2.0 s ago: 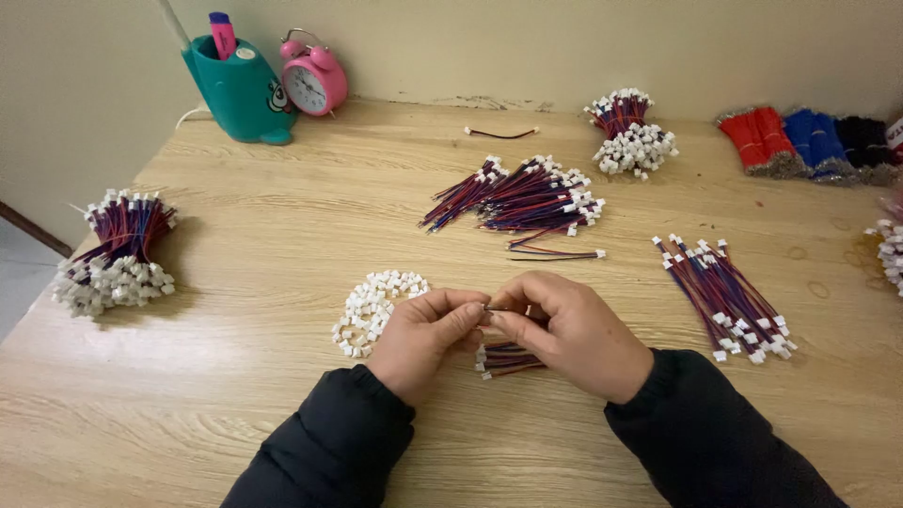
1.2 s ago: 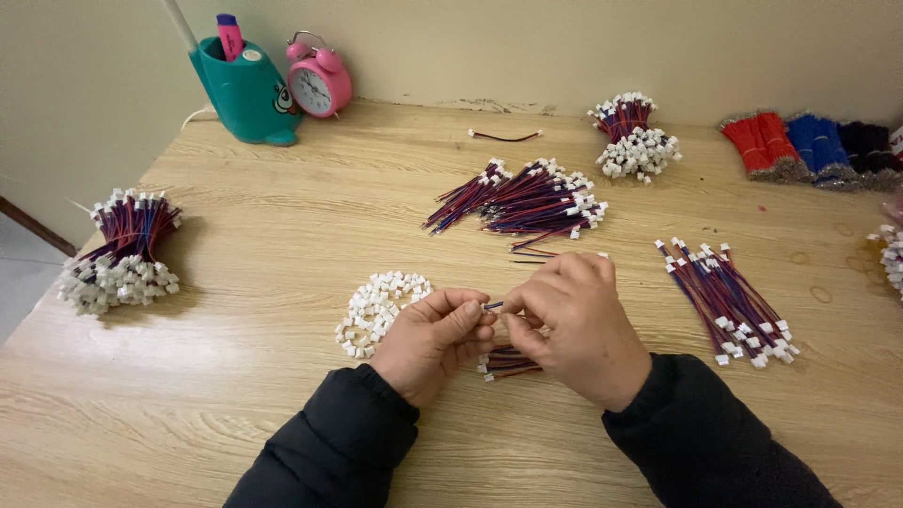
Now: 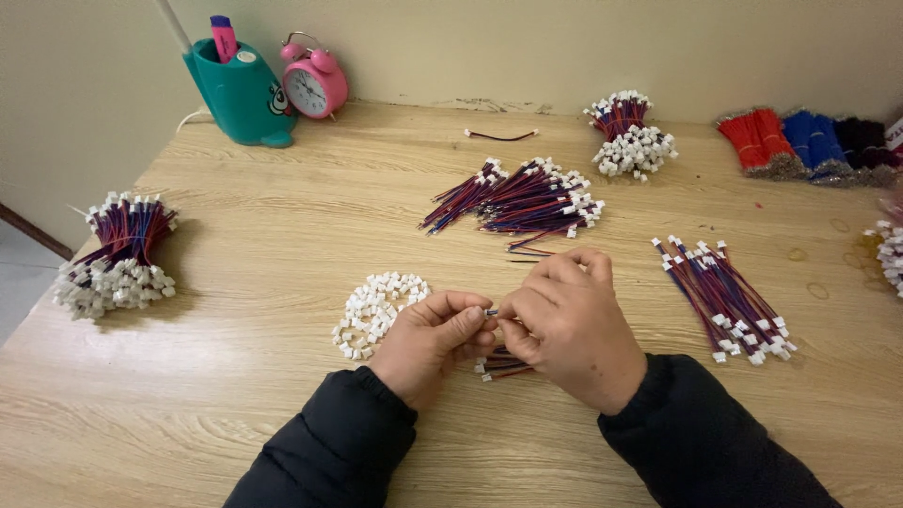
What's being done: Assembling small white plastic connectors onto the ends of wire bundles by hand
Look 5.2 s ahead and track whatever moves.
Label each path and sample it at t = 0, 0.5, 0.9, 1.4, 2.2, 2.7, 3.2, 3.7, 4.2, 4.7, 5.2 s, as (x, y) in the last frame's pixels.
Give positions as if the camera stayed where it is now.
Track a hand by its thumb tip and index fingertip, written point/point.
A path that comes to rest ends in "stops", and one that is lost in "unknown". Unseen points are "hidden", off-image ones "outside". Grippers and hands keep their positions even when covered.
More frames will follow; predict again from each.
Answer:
red, blue and black wire with white plug: (498, 312) (495, 311) (532, 311) (537, 326) (537, 326) (537, 326) hidden hidden hidden hidden hidden
small bunch of wires with white plugs on both ends: (508, 364) (508, 364) (508, 364) (508, 364) (508, 364) (508, 364) (563, 339) hidden hidden hidden hidden
red, blue and black wire with white plug: (535, 255) (535, 255) (556, 258) (562, 254) (513, 319) (514, 281) (514, 271) (537, 304) (494, 310) stops
small white plastic connector: (487, 312) (487, 310) (488, 314) (489, 341) (489, 341) (489, 341) hidden hidden hidden hidden hidden
left hand: (480, 310)/(486, 305) (480, 308)/(487, 302) (483, 315)/(486, 311) (488, 319)/(488, 306) (502, 323)/(522, 311) (461, 293)/(470, 296) (463, 298)/(472, 300) (483, 317)/(488, 319) (482, 312)/(489, 306) (475, 303)/(480, 307) (476, 303)/(480, 306)
right hand: (505, 310)/(509, 321) (498, 309)/(505, 320) (581, 250)/(579, 241) (600, 261)/(603, 263) (516, 319)/(511, 317) (562, 282)/(561, 238) (558, 346)/(559, 331) (601, 291)/(603, 276) (499, 313)/(507, 314) (512, 303)/(508, 309) (499, 305)/(491, 309)

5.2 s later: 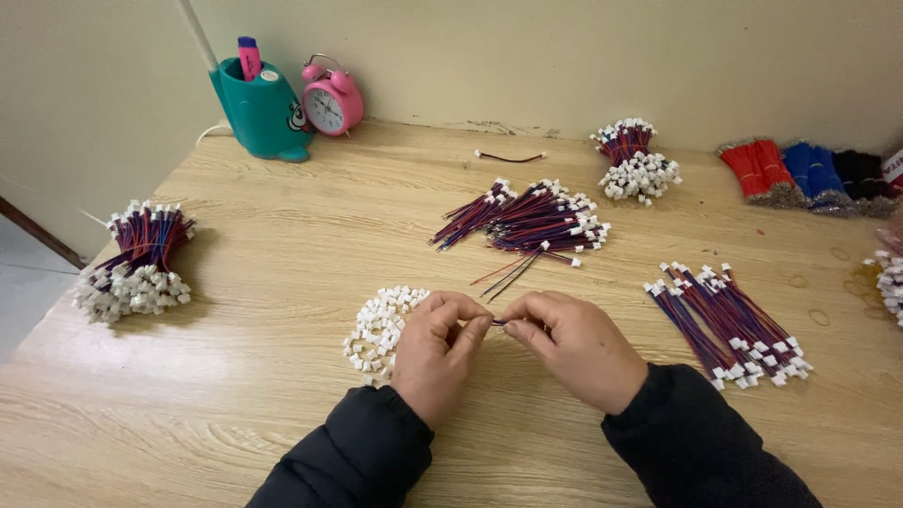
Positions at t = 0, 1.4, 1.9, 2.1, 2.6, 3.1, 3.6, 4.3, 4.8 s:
red, blue and black wire with white plug: (502, 323) (504, 326) (504, 325) (504, 325) (507, 328) (503, 331) (506, 378) (531, 371) (536, 337)
left hand: (487, 316)/(490, 320) (486, 320)/(490, 333) (486, 321)/(489, 332) (488, 320)/(489, 332) (471, 309)/(486, 321) (485, 326)/(486, 333) (384, 353)/(387, 346) (456, 334)/(451, 329) (485, 339)/(480, 316)
right hand: (510, 319)/(501, 323) (507, 329)/(510, 336) (508, 329)/(518, 338) (512, 328)/(518, 340) (510, 330)/(518, 340) (507, 331)/(513, 341) (504, 380)/(514, 389) (529, 370)/(534, 380) (536, 337)/(539, 341)

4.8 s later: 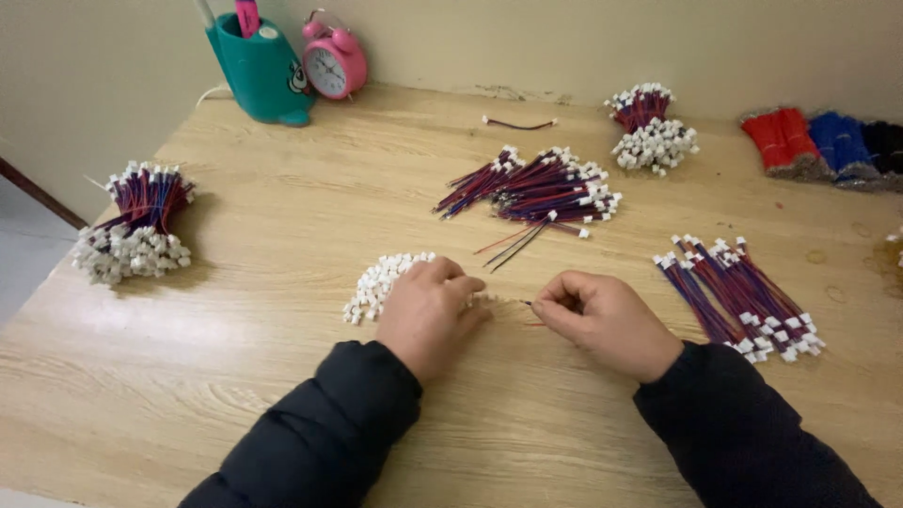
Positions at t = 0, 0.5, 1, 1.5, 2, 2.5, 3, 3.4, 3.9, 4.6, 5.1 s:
left hand: (485, 309)/(481, 285) (499, 285)/(504, 283) (520, 309)/(517, 294) (524, 305)/(523, 303) (524, 298)/(526, 298) (523, 299)/(522, 295) (505, 291)/(509, 285) (503, 294)/(500, 277) stops

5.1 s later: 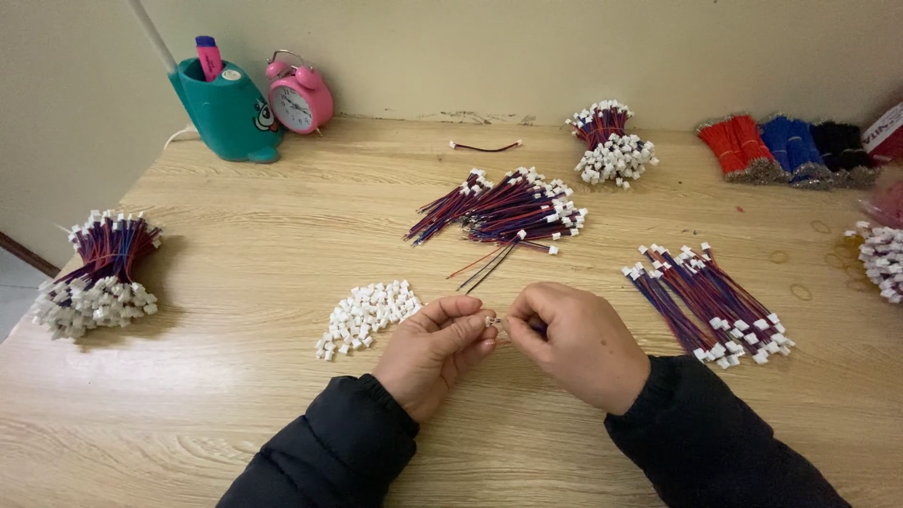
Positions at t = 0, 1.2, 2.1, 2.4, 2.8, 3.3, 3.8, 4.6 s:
red, blue and black wire with white plug: (504, 323) (500, 327) (492, 322) (487, 322) (475, 317) (476, 314) (478, 312) (487, 308)
right hand: (512, 324)/(524, 331) (506, 326)/(516, 336) (500, 322)/(499, 325) (497, 333)/(490, 332) (496, 332)/(490, 333) (499, 321)/(506, 319) stops

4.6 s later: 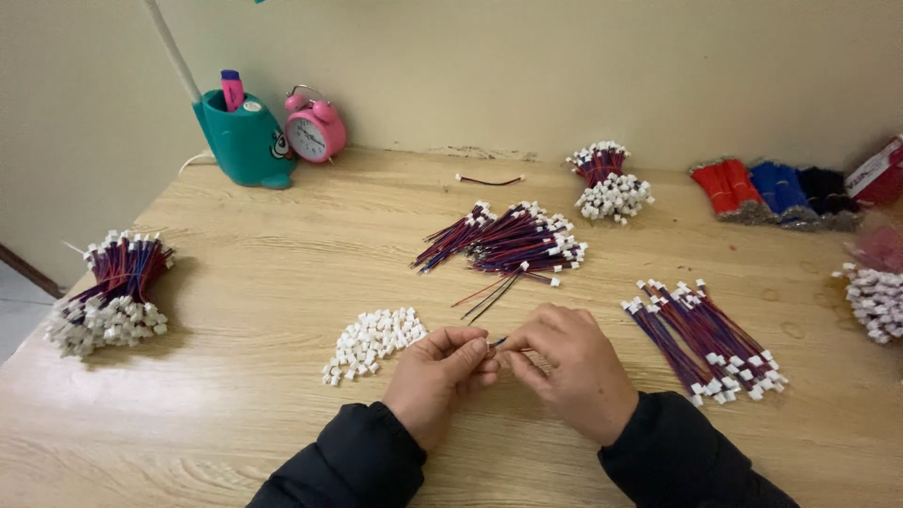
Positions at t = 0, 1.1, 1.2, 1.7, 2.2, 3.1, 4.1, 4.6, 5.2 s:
red, blue and black wire with white plug: (502, 340) (534, 383) (534, 383) (534, 383) (534, 383) (534, 383) (534, 383) hidden hidden
red, blue and black wire with white plug: (490, 295) (505, 278) (500, 309) (508, 335) (494, 338) (495, 345) (512, 325) (492, 351) (493, 347)
small white plastic connector: (491, 346) (515, 373) stops
left hand: (483, 345)/(481, 338) (458, 323)/(463, 301) (477, 331)/(473, 298) (483, 346)/(494, 347) (489, 346)/(499, 341) (490, 351)/(497, 347) (463, 343)/(466, 341) (483, 351)/(486, 345) (477, 347)/(480, 353)
right hand: (505, 357)/(507, 352) (513, 276)/(520, 287) (511, 294)/(517, 307) (535, 324)/(526, 318) (501, 337)/(495, 343) (507, 344)/(497, 333) (560, 306)/(563, 310) (496, 353)/(493, 361) (503, 346)/(497, 352)

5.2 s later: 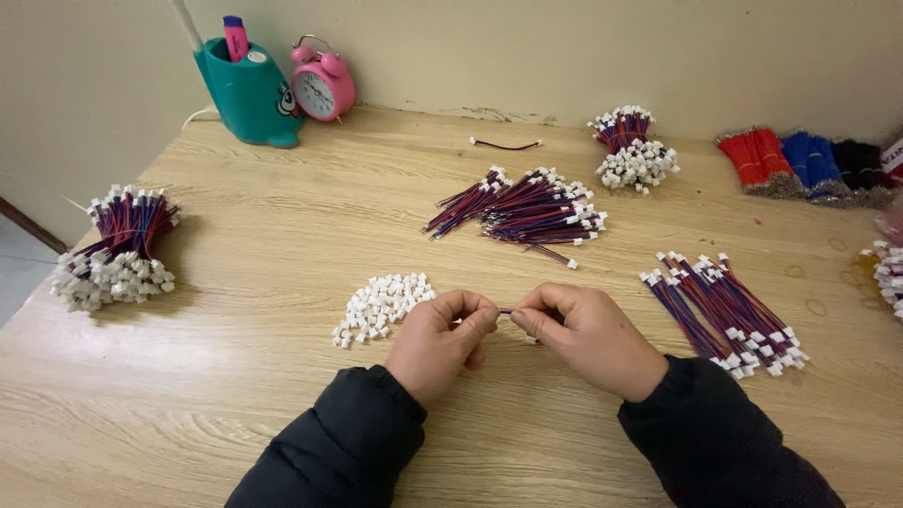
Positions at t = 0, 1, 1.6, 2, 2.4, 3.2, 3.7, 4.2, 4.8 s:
red, blue and black wire with white plug: (509, 312) (521, 315) (515, 329) stops
small white plastic connector: hidden hidden hidden (482, 304) (498, 317) (497, 320) (500, 320) stops
left hand: (492, 312)/(494, 318) (457, 303)/(457, 296) (449, 341)/(445, 341) (478, 304)/(484, 299) (489, 304)/(493, 310) (490, 304)/(498, 312) (495, 308)/(496, 318) (495, 309)/(495, 318) (501, 313)/(502, 322)
right hand: (520, 312)/(513, 318) (525, 315)/(524, 320) (518, 328)/(514, 331) (517, 327)/(519, 332) (519, 328)/(522, 332) (519, 329)/(525, 334) (519, 329)/(527, 334) (518, 328)/(522, 330) (516, 325)/(517, 333)

